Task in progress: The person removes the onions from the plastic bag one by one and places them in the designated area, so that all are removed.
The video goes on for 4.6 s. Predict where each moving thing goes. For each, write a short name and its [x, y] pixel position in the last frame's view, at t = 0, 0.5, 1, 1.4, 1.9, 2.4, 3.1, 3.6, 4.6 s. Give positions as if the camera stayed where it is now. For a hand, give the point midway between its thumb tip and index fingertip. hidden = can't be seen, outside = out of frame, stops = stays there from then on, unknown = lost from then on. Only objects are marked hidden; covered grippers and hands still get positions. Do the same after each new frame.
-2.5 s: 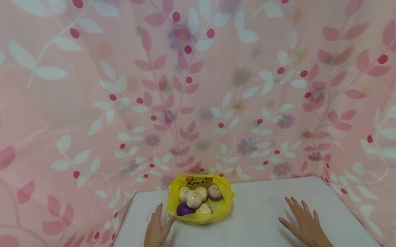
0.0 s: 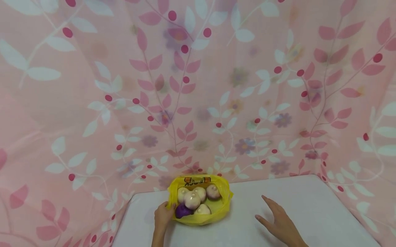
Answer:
right hand: [259, 208] [241, 208] [229, 210] [222, 210] [213, 207] [206, 205] [200, 203] [197, 201] [193, 201]

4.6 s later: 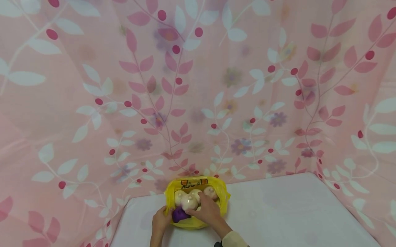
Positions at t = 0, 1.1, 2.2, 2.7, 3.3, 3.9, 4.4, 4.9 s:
white onion with purple tinge: [189, 203] [190, 203] [189, 203] [190, 203] [194, 201] [203, 198] [208, 196] [215, 195]
right hand: [190, 204] [188, 207] [187, 208] [189, 208] [193, 205] [201, 201] [208, 199] [216, 197]

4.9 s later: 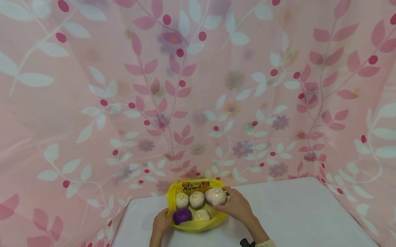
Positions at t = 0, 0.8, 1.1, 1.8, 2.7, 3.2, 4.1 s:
white onion with purple tinge: [217, 198] [231, 192] [235, 191] [244, 192] [248, 197] [251, 198] [251, 201]
right hand: [217, 199] [230, 195] [235, 193] [243, 195] [249, 200] [252, 201] [252, 203]

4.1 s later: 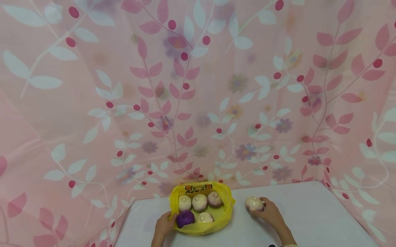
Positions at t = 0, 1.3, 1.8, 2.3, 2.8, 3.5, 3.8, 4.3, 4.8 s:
right hand: [256, 207] [257, 202] [254, 197] [246, 196] [240, 198] [231, 202] [228, 203] [223, 207] [218, 208]

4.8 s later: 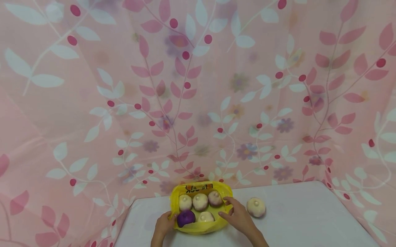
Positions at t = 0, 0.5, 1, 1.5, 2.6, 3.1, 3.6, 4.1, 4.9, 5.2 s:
cream-white onion: [206, 219] [206, 219] [206, 219] [206, 219] [206, 219] [206, 219] [206, 217] [206, 217] [209, 212] [212, 211]
right hand: [219, 208] [216, 211] [211, 215] [210, 216] [205, 212] [204, 215] [205, 217] [204, 218] [208, 209] [210, 210]

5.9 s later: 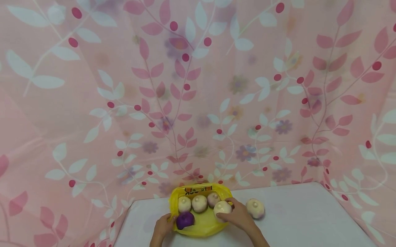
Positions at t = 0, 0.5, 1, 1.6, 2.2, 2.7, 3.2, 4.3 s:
cream-white onion: [223, 210] [233, 207] [245, 205] [258, 202] [268, 202] [275, 204] [275, 207] [275, 211]
right hand: [220, 209] [232, 207] [243, 204] [257, 201] [269, 200] [276, 201] [277, 206] [277, 207]

